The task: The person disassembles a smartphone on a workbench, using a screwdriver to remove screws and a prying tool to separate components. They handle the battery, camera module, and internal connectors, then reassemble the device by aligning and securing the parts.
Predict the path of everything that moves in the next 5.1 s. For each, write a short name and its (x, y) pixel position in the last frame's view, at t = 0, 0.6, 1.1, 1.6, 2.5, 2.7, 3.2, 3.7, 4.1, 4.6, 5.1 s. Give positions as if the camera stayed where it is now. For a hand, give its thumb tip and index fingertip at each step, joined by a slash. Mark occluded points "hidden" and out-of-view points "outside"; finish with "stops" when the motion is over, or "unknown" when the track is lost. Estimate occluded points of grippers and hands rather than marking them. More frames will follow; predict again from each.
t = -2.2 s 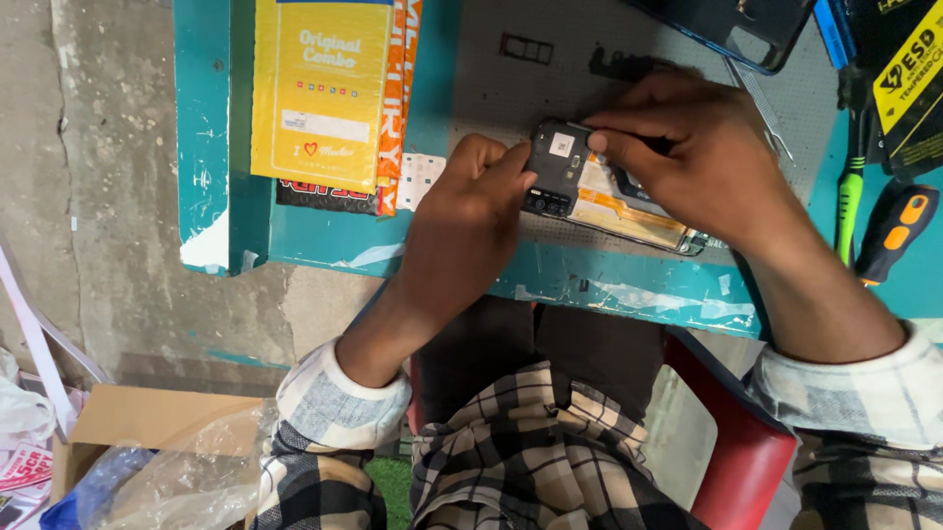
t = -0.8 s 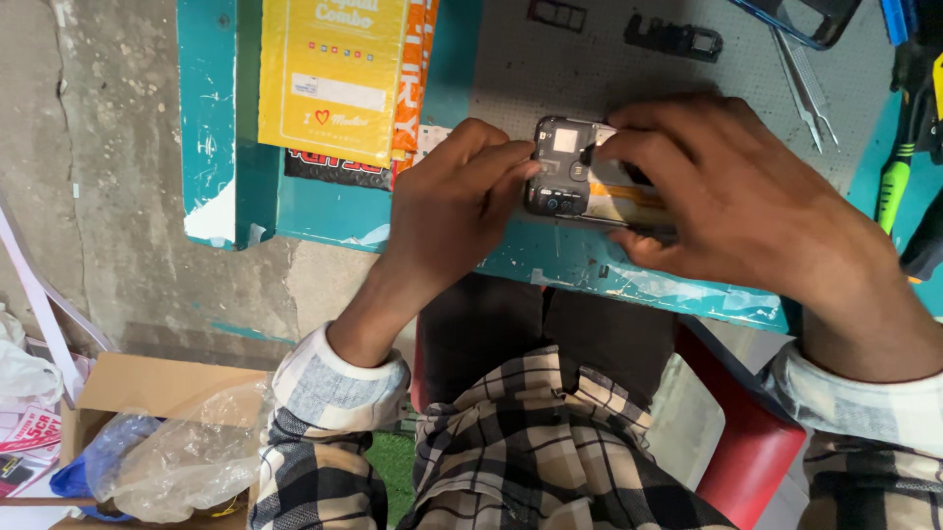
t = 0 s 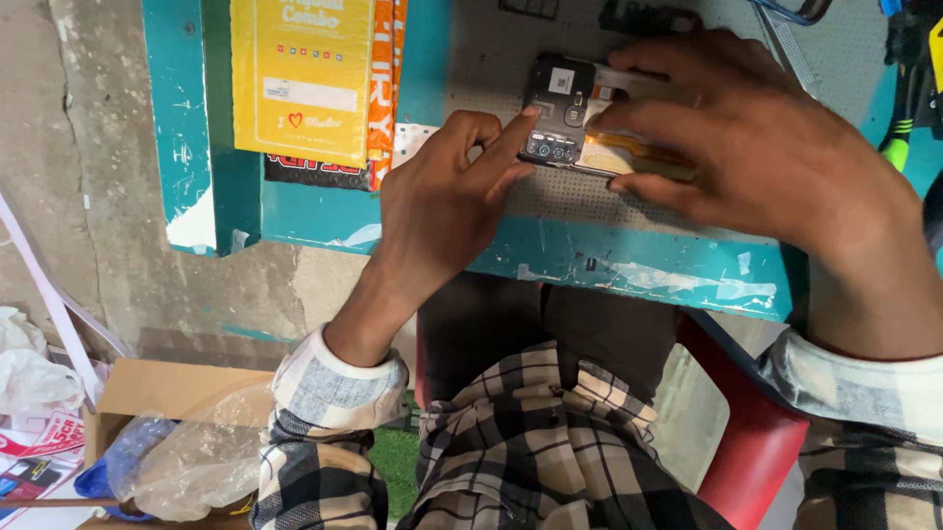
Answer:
black motherboard cover with white label: (558, 109) (551, 108) (553, 107) (564, 104) (593, 110) (598, 114) (606, 125) (606, 121) (603, 111) stops
opened smartphone body: (622, 128) (612, 126) (610, 124) (620, 122) (638, 127) (642, 126) (645, 134) (657, 151) (649, 144) (652, 137) (653, 135)
left hand: (528, 175)/(534, 110) (523, 166)/(525, 112) (524, 162)/(528, 114) (530, 153)/(542, 108) (535, 172)/(559, 118) (539, 167)/(557, 122) (546, 177)/(556, 133) (534, 169)/(554, 129) (535, 160)/(546, 119) (546, 151)/(545, 117) (549, 151)/(546, 119)
right hand: (637, 186)/(612, 120) (626, 192)/(591, 150) (641, 195)/(594, 158) (653, 187)/(599, 157) (598, 181)/(594, 122) (603, 186)/(607, 121) (615, 199)/(622, 133) (644, 194)/(630, 126) (637, 189)/(629, 104) (632, 178)/(630, 103) (626, 183)/(624, 112)

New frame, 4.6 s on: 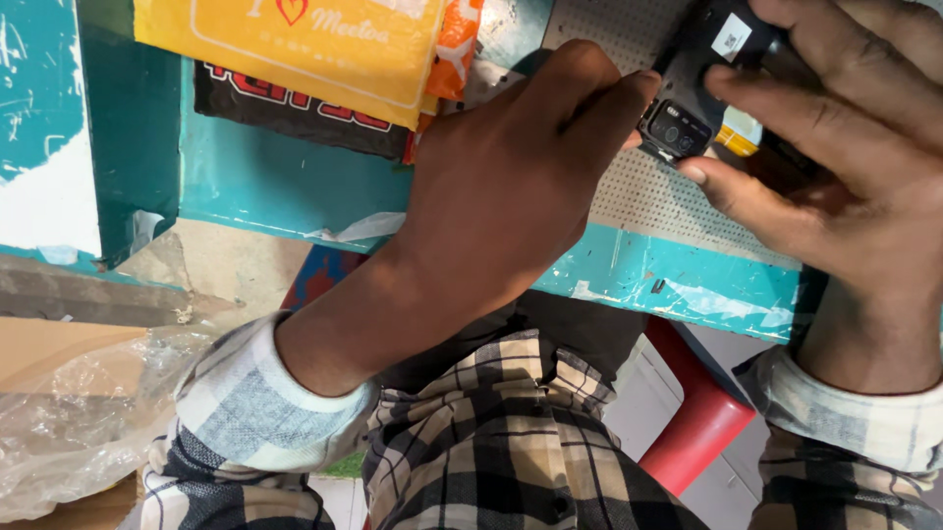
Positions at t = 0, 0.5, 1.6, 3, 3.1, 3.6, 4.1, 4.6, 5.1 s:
black motherboard cover with white label: (706, 78) (706, 78) (749, 80) (697, 85) (700, 84) (701, 74) (703, 70) (690, 54) (674, 61)
opened smartphone body: (760, 131) (770, 131) (758, 142) (768, 119) (769, 118) (770, 125) (743, 121) (746, 130) (734, 137)
left hand: (620, 122)/(640, 75) (625, 123)/(641, 79) (621, 140)/(636, 96) (607, 161)/(643, 113) (614, 156)/(646, 114) (646, 141)/(624, 140) (621, 144)/(656, 95) (595, 120)/(646, 82) (602, 124)/(639, 83)
right hand: (686, 167)/(730, 75) (686, 175)/(724, 87) (746, 164)/(780, 75) (678, 192)/(711, 99) (679, 183)/(713, 96) (672, 174)/(713, 84) (699, 126)/(741, 3) (708, 91)/outside (692, 111)/(719, 39)

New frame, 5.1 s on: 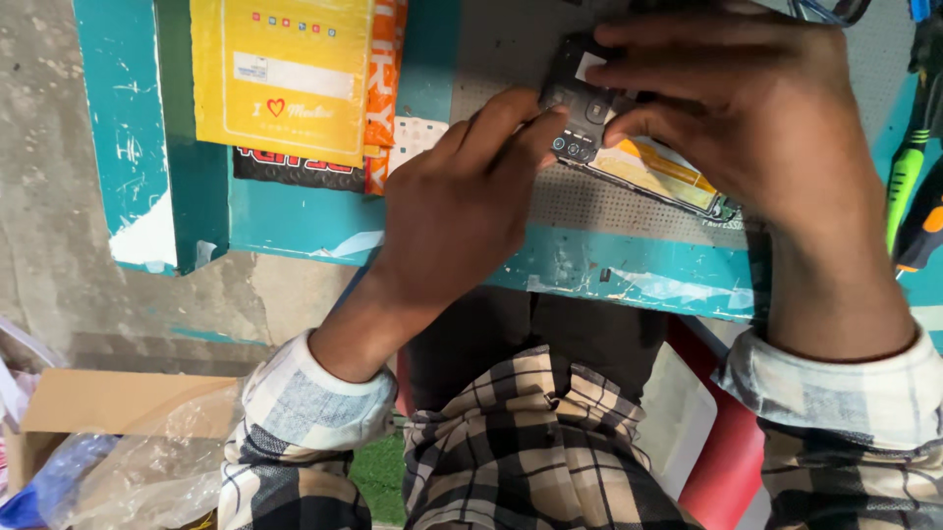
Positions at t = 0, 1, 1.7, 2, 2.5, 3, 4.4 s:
black motherboard cover with white label: (582, 99) (562, 97) (564, 99) (561, 102) (563, 102) (576, 95) (588, 82)
opened smartphone body: (645, 147) (629, 146) (627, 146) (618, 140) (635, 145) (651, 139) (650, 137)
left hand: (541, 155)/(554, 119) (529, 155)/(535, 108) (551, 151)/(543, 116) (546, 158)/(543, 124) (545, 159)/(547, 120) (561, 156)/(566, 107) (559, 133)/(562, 85)
right hand: (613, 133)/(610, 77) (598, 126)/(600, 82) (576, 147)/(580, 74) (574, 154)/(587, 72) (607, 63)/(615, 32) (616, 50)/(623, 30) (605, 98)/(605, 30)

